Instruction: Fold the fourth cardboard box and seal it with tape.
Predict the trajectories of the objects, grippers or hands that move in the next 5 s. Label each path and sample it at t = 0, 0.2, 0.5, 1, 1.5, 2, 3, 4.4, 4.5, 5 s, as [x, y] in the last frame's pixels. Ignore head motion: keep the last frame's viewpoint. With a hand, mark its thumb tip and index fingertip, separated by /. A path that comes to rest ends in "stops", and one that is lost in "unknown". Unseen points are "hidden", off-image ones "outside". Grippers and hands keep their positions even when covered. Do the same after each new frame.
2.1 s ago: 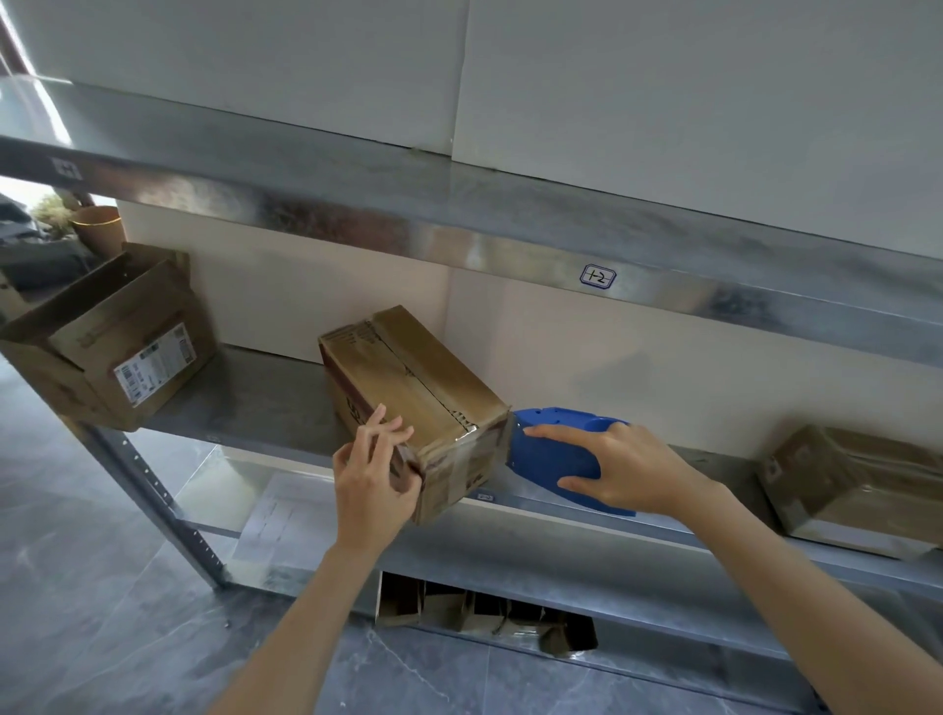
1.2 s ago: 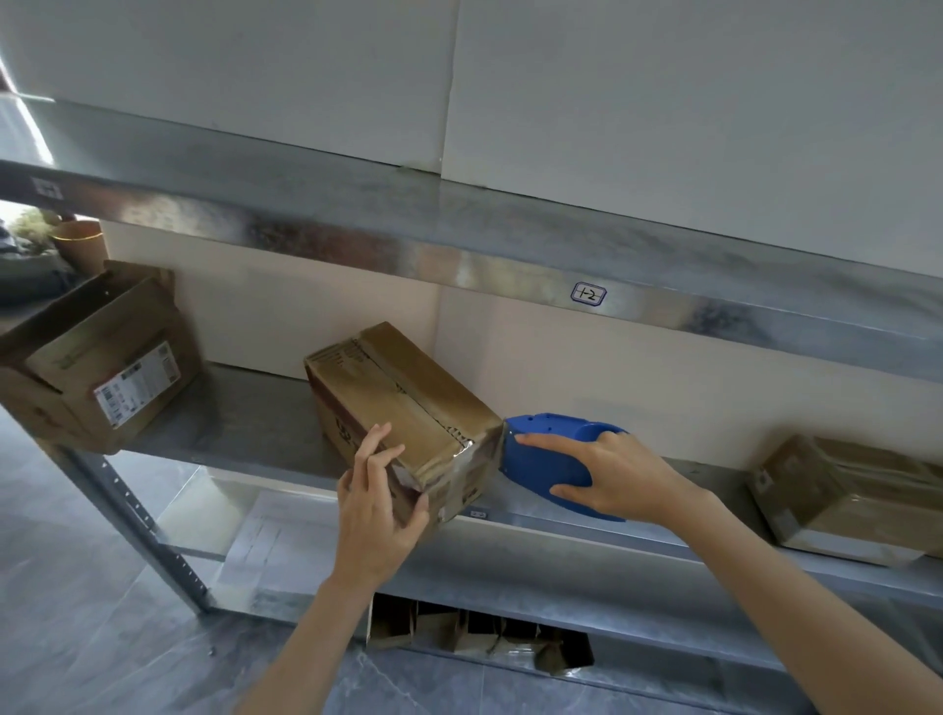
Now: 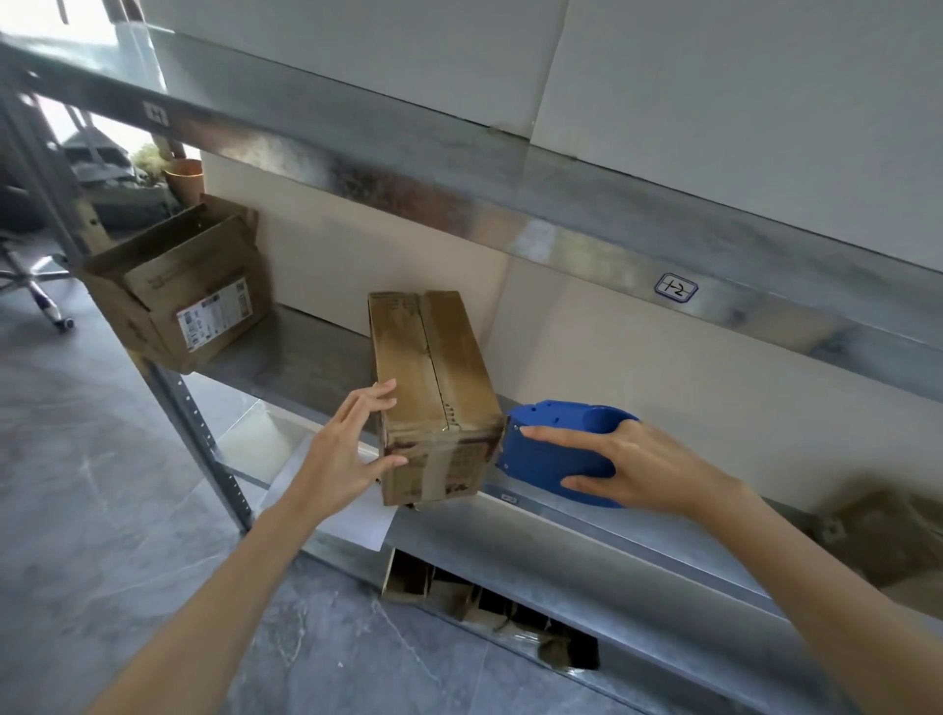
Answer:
blue tape dispenser: [564, 451] [566, 452] [566, 452] [635, 448] [594, 440] [544, 417] [544, 430] [551, 424] stops
left hand: [409, 461]/[395, 403] [410, 459]/[397, 403] [409, 459]/[397, 405] [409, 460]/[396, 405] [409, 461]/[396, 405] [412, 458]/[397, 405] [413, 458]/[396, 402] [414, 458]/[397, 399] [418, 457]/[397, 400] [430, 432]/[412, 392]
right hand: [565, 470]/[531, 414] [565, 472]/[531, 421] [569, 479]/[533, 429] [632, 472]/[592, 422] [574, 449]/[560, 389] [514, 437]/[507, 381] [539, 443]/[547, 388] [474, 451]/[482, 367] [468, 454]/[484, 363] [466, 422]/[480, 368]

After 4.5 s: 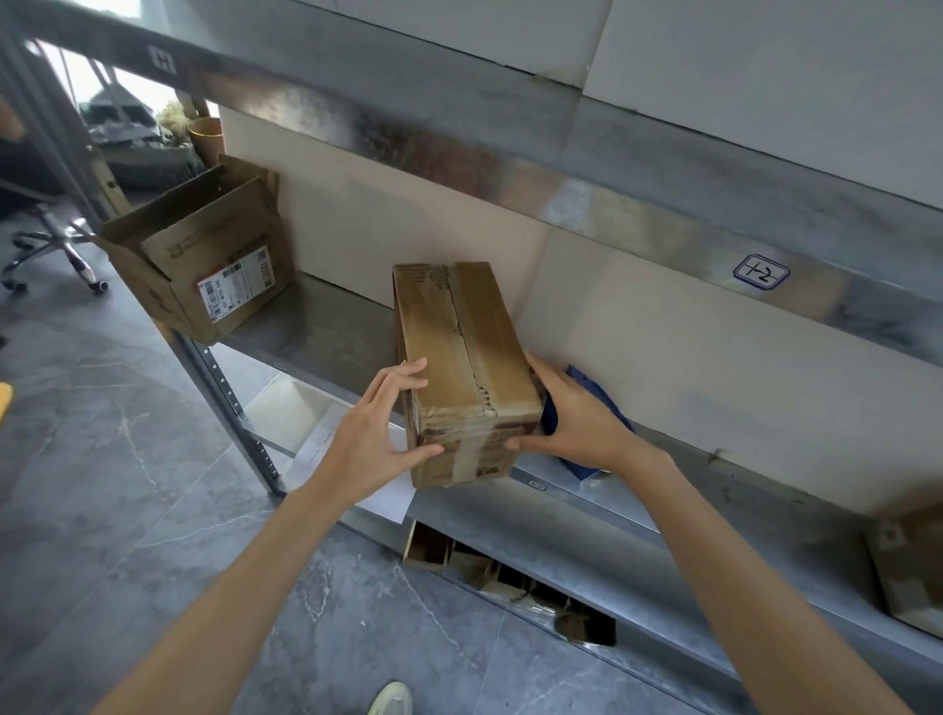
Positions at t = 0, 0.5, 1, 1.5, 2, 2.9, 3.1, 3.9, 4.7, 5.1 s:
left hand: [446, 445]/[425, 384] [460, 422]/[441, 377] [432, 408]/[439, 380] [430, 405]/[442, 376] [431, 406]/[441, 378] [437, 407]/[441, 378] [431, 400]/[441, 375] [427, 398]/[439, 378] [462, 425]/[439, 369] [465, 426]/[439, 368]
right hand: [500, 445]/[518, 346] [499, 412]/[514, 351] [512, 389]/[523, 345] [523, 384]/[530, 345] [524, 392]/[534, 354] [492, 418]/[494, 350] [512, 390]/[513, 336] [517, 385]/[510, 345] [496, 423]/[503, 362] [510, 425]/[504, 363]

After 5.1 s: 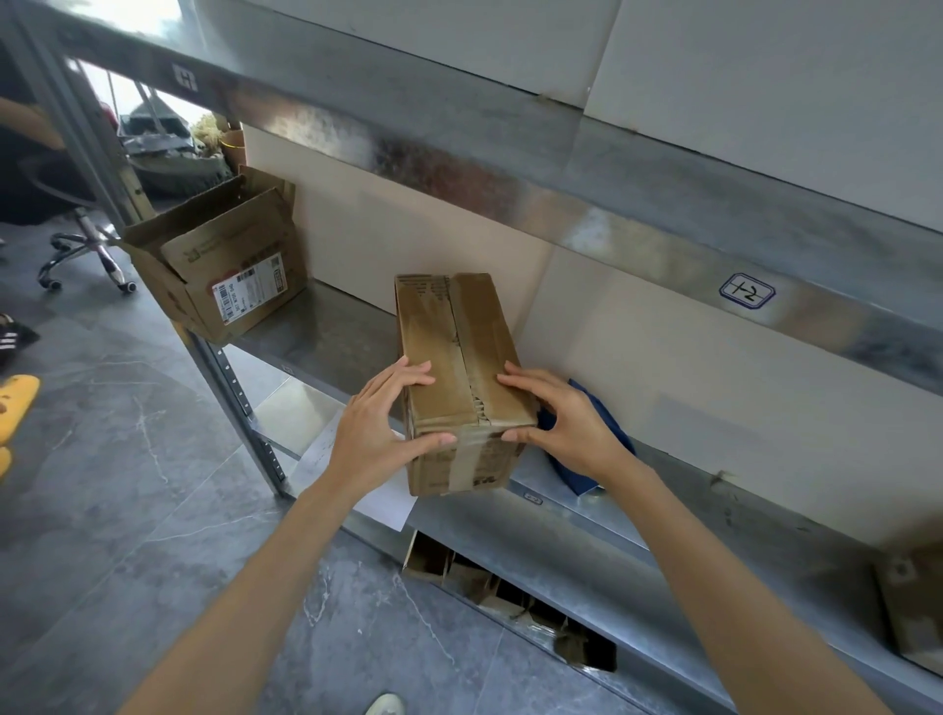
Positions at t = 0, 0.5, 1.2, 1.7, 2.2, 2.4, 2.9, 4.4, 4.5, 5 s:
taped brown cardboard box: [463, 383] [440, 380] [363, 350] [355, 336] [375, 340] [384, 335] [387, 331] [429, 350] [434, 353] [472, 372]
left hand: [457, 434]/[434, 376] [415, 428]/[403, 367] [311, 354]/[307, 319] [338, 353]/[311, 293] [369, 308]/[350, 268] [383, 311]/[366, 268] [384, 312]/[369, 275] [424, 327]/[400, 296] [434, 339]/[404, 306] [481, 390]/[456, 352]
right hand: [503, 436]/[500, 373] [481, 440]/[478, 377] [372, 404]/[385, 364] [363, 378]/[377, 339] [422, 366]/[448, 321] [431, 367]/[461, 318] [433, 367]/[462, 317] [487, 387]/[501, 362] [488, 389]/[501, 359] [563, 398]/[560, 370]

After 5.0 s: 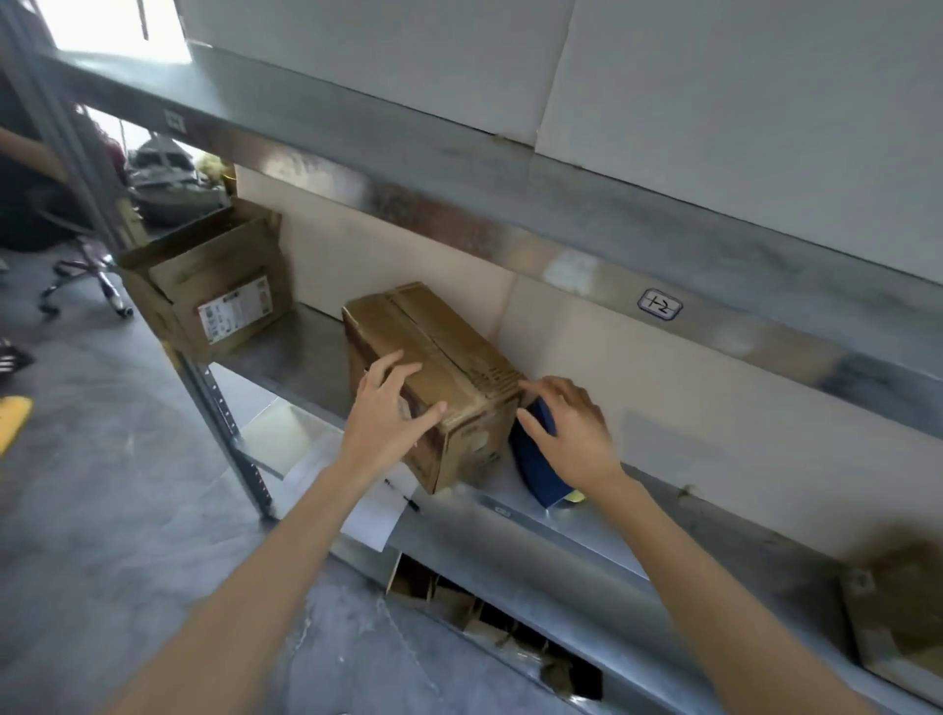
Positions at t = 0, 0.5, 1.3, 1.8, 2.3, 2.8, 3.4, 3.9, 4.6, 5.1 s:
taped brown cardboard box: [432, 383] [446, 373] [445, 363] [439, 374] [422, 391] [403, 396] stops
blue tape dispenser: [548, 454] [554, 452] [555, 451] [572, 458] [577, 403] [494, 415] [488, 462] [497, 464] [580, 454] [589, 457]
left hand: [445, 402]/[423, 367] [440, 407]/[423, 371] [442, 407]/[424, 365] [426, 404]/[414, 369] [424, 401]/[415, 379] [402, 380]/[412, 353] [420, 428]/[447, 412] [421, 420]/[442, 402] [373, 375]/[376, 355] [398, 390]/[400, 370]
right hand: [523, 410]/[522, 385] [539, 462]/[547, 417] [548, 457]/[551, 401] [564, 464]/[563, 407] [567, 396]/[560, 357] [478, 429]/[465, 374] [474, 483]/[449, 428] [488, 491]/[463, 425] [560, 471]/[541, 410] [572, 475]/[553, 409]

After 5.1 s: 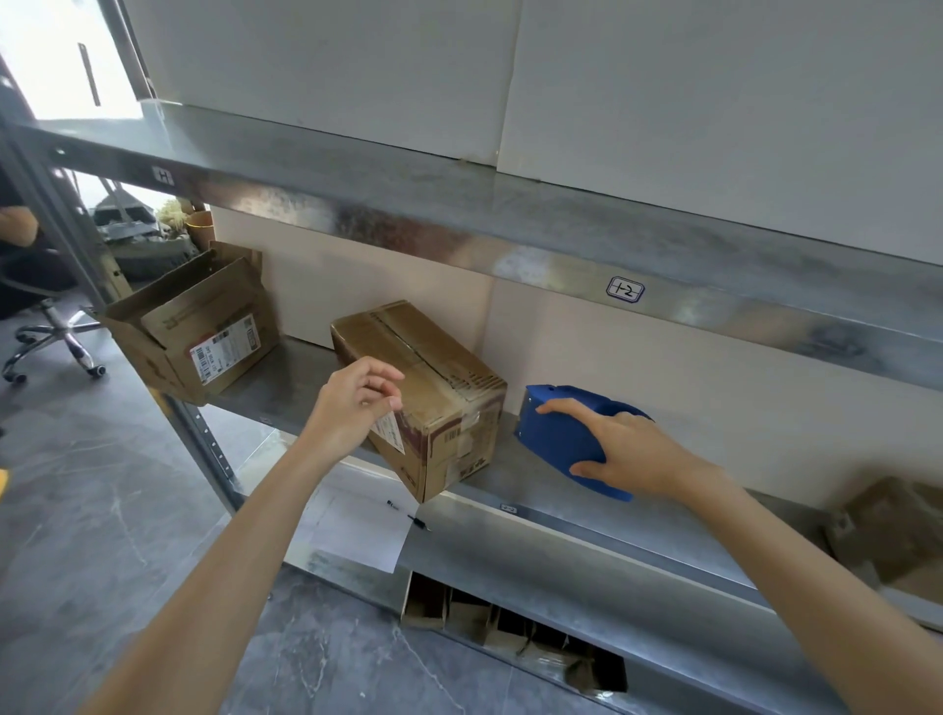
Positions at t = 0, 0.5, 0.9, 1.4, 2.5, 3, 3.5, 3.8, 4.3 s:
taped brown cardboard box: [420, 397] [420, 397] [420, 397] [420, 397] [413, 378] [411, 377] [411, 377] [414, 375] [425, 388]
blue tape dispenser: [582, 438] [574, 431] [582, 439] [595, 446] [586, 438] [579, 432] [582, 433] [586, 422] [565, 419]
left hand: [399, 399]/[399, 380] [396, 395]/[394, 375] [377, 413]/[376, 390] [400, 433]/[412, 406] [414, 422]/[421, 414] [412, 432]/[413, 411] [419, 434]/[417, 407] [452, 443]/[425, 399] [420, 462]/[402, 408]
right hand: [569, 457]/[544, 399] [556, 450]/[536, 389] [572, 450]/[545, 409] [583, 453]/[556, 413] [576, 448]/[549, 407] [568, 442]/[544, 398] [568, 444]/[545, 399] [569, 435]/[549, 385] [556, 443]/[524, 395]

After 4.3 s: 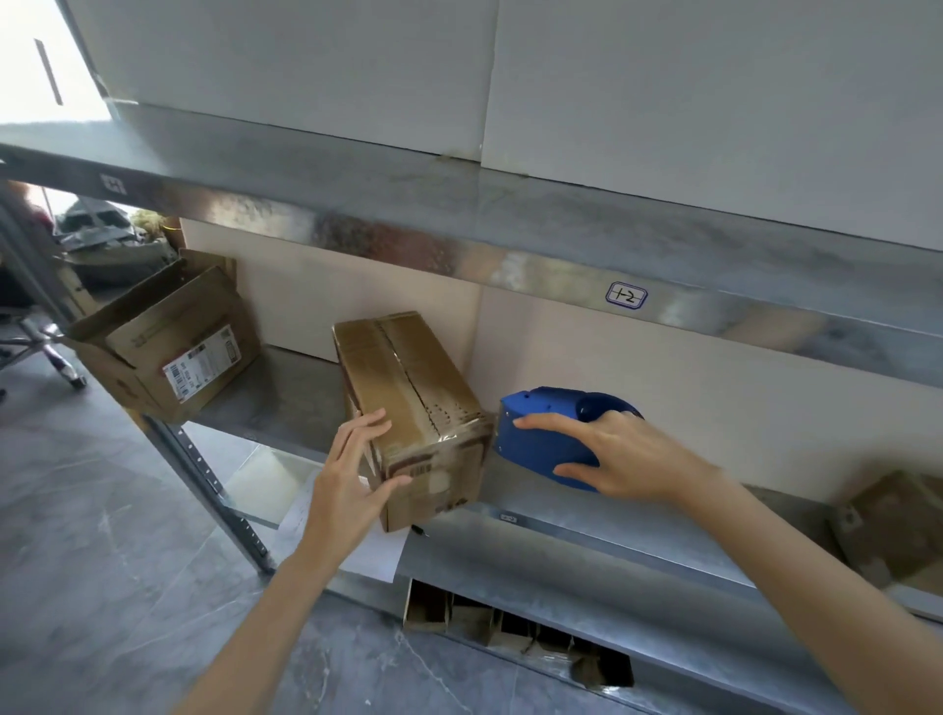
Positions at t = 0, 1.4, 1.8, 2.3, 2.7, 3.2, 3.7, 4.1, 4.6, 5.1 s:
blue tape dispenser: [564, 436] [546, 434] [529, 431] [525, 447] [532, 450] [537, 443] stops
left hand: [412, 481]/[391, 424] [393, 480]/[380, 428] [393, 480]/[377, 427] [390, 484]/[371, 429] [390, 481]/[373, 426] [394, 479]/[374, 424] [390, 468]/[376, 428] [401, 463]/[378, 426] [395, 460]/[379, 425] [371, 450]/[376, 428]
right hand: [555, 456]/[520, 408] [536, 445]/[507, 401] [517, 470]/[488, 420] [518, 454]/[507, 406] [532, 467]/[517, 409] [506, 437]/[500, 383] [440, 455]/[430, 409] [435, 452]/[430, 408] [432, 447]/[431, 411] [442, 418]/[434, 411]

